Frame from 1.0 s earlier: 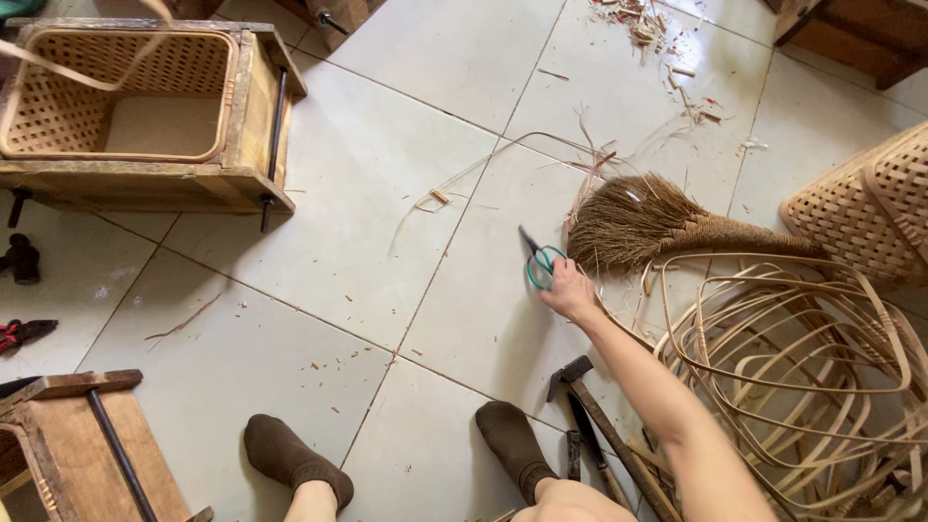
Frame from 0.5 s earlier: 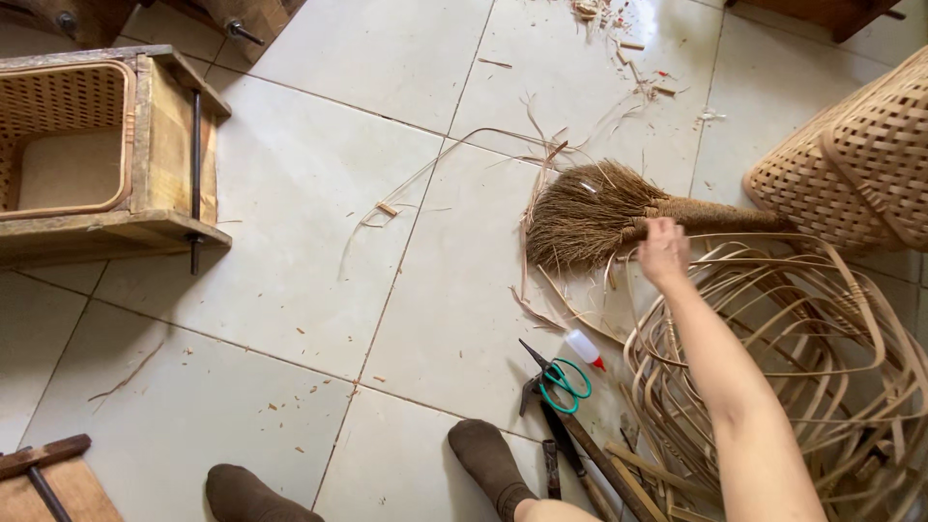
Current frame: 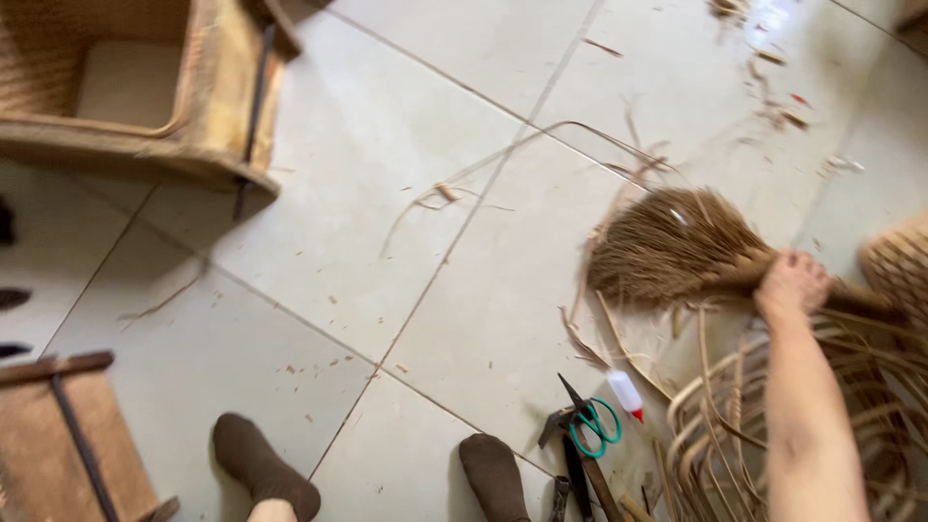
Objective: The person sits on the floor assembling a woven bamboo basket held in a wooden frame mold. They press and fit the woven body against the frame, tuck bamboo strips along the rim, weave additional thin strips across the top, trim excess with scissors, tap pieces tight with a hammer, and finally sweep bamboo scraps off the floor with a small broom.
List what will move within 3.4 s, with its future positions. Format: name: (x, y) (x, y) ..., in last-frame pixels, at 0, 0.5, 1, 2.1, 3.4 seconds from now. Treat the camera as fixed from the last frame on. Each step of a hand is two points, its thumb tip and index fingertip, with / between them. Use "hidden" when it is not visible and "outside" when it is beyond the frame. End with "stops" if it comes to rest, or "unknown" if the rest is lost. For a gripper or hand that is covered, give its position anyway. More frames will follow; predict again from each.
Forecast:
small straw hand broom: (721, 265) (712, 161) (433, 500) (395, 409) (351, 272)
left hand: (132, 513)/(102, 511) (170, 449)/(155, 430) (251, 435)/(243, 417) (265, 449)/(257, 439) (305, 461)/(296, 456)
right hand: (758, 287)/(787, 238) (733, 268)/(765, 230) (543, 473)/(532, 455) (501, 425)/(482, 381) (411, 294)/(415, 267)

